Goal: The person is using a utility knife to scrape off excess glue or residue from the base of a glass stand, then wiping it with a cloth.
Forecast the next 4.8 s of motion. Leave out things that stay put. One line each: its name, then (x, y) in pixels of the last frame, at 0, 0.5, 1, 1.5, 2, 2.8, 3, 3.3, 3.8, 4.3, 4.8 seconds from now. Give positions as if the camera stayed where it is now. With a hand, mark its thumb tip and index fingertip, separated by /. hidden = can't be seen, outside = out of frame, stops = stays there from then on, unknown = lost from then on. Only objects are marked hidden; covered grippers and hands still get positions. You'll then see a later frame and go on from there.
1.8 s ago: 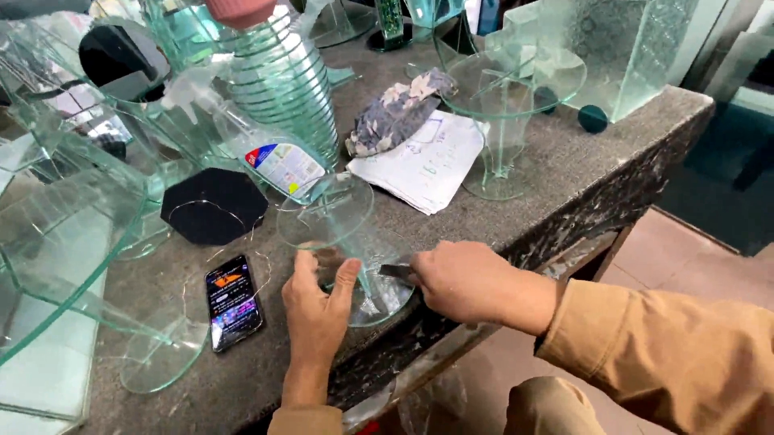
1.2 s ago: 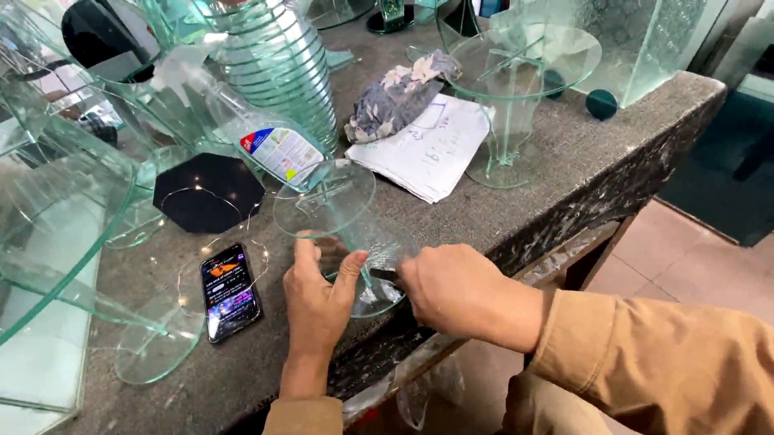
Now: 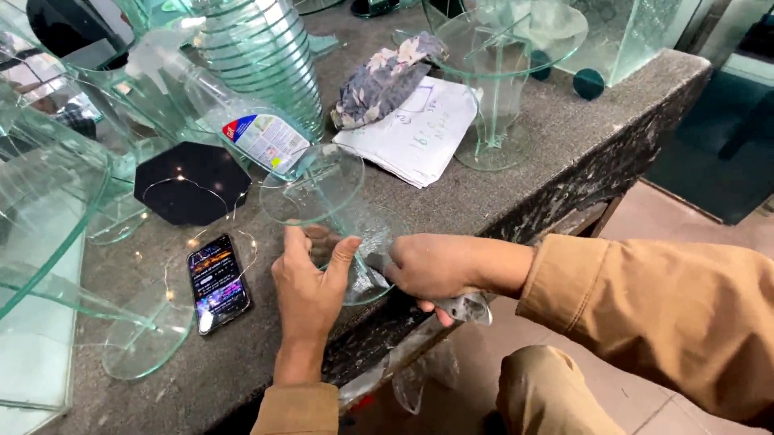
metal utility knife: (435, 294) (426, 264) (437, 273) (422, 279) (388, 262) (409, 261) (392, 261) (404, 260) (391, 256) (411, 260) (384, 245)
small round glass stand: (336, 226) (345, 223) (354, 218) (349, 216) (339, 218) (339, 219) (342, 221) (342, 220) (338, 226) (341, 221) (343, 221)
left hand: (350, 238)/(322, 235) (360, 231)/(326, 237) (382, 221)/(331, 245) (373, 204)/(346, 182) (348, 200)/(332, 206) (349, 195)/(329, 216) (353, 198)/(331, 216) (351, 198)/(330, 215) (349, 197)/(330, 214) (344, 199)/(333, 213) (327, 205)/(339, 215)
right hand: (393, 279)/(409, 297) (439, 273)/(435, 273) (435, 285)/(450, 273) (424, 291)/(443, 286) (390, 270)/(414, 266) (409, 268)/(441, 272) (392, 270)/(424, 268) (400, 268)/(433, 268) (383, 264)/(416, 274) (410, 263)/(450, 277) (415, 251)/(418, 244)

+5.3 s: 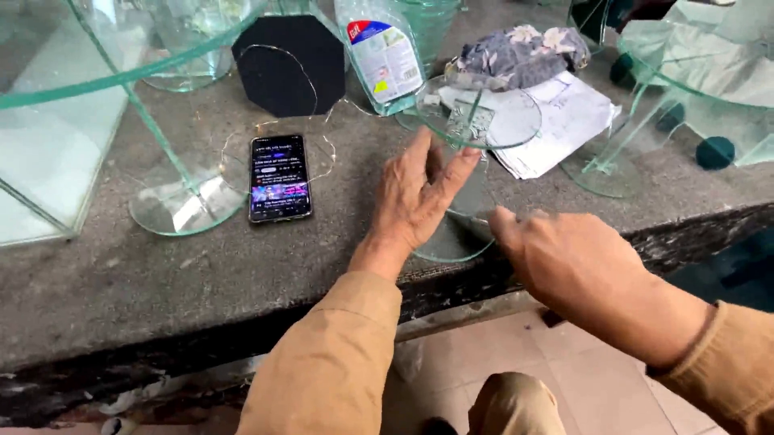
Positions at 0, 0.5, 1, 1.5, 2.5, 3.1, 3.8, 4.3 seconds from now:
metal utility knife: (483, 221) (476, 216) (516, 229) (484, 224) (488, 247) (505, 225) (517, 292) (496, 276)
small round glass stand: (462, 173) (461, 173) (461, 171) (460, 171) (465, 168) (469, 162) (491, 157) (484, 173)
left hand: (472, 154)/(439, 172) (472, 152)/(440, 171) (477, 153)/(442, 167) (475, 156)/(443, 166) (472, 152)/(447, 170) (460, 155)/(444, 172) (489, 148)/(422, 73) (573, 161)/(553, 97)
right hand: (523, 233)/(515, 233) (505, 223)/(515, 238) (563, 256)/(551, 249) (531, 250)/(518, 246) (488, 251)/(511, 255) (503, 230)/(525, 235) (510, 274)/(485, 287) (483, 257)/(483, 274)

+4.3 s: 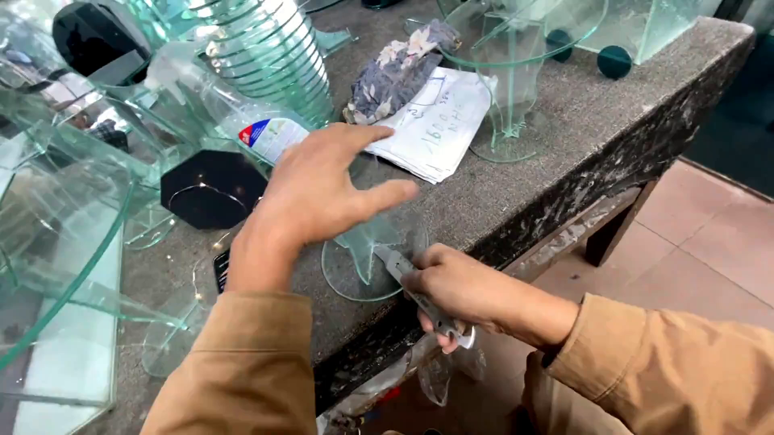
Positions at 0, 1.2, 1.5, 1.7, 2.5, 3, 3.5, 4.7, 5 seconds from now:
metal utility knife: (423, 296) (414, 325) (416, 300) (405, 270) (403, 272) (403, 267) (404, 285) (404, 261) (402, 289)
left hand: (411, 188)/(389, 131) (386, 186)/(380, 165) stops
right hand: (406, 285)/(412, 299) (391, 314)/(403, 334) (407, 310)/(420, 333) (415, 272)/(430, 292) (415, 290)/(433, 287) (418, 286)/(435, 285) (415, 299)/(433, 302) (418, 271)/(442, 275) (413, 300)/(436, 301)

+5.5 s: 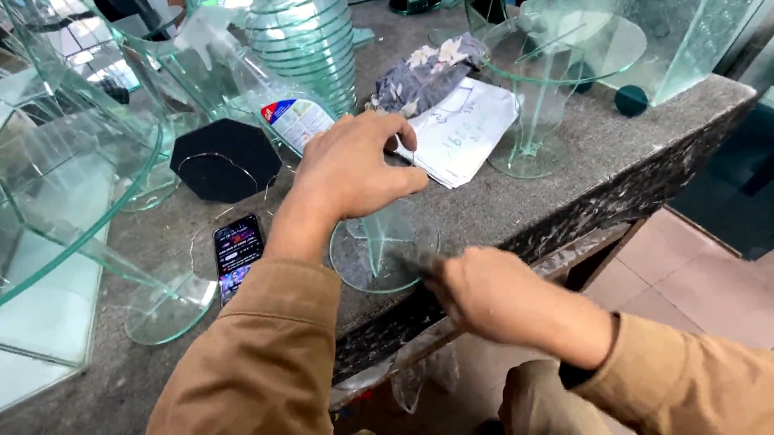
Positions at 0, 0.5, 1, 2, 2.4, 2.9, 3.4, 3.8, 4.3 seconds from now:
metal utility knife: (427, 272) (428, 280) (426, 298) (432, 267) (419, 261) (418, 256) (419, 261) (415, 251) (415, 247)
left hand: (416, 180)/(413, 157) (419, 180)/(411, 153) (420, 176)/(411, 152) (417, 181)/(413, 148) (413, 179)/(413, 147) (414, 175)/(413, 147) (417, 176)/(410, 143) (420, 169)/(406, 141) (418, 156)/(395, 127)
right hand: (430, 279)/(452, 300) (427, 290)/(444, 320) (417, 298)/(421, 314) (433, 280)/(459, 261) (412, 264)/(442, 254) (413, 268)/(449, 248) (410, 271)/(450, 257) (408, 259)/(445, 262) (403, 254)/(441, 255)

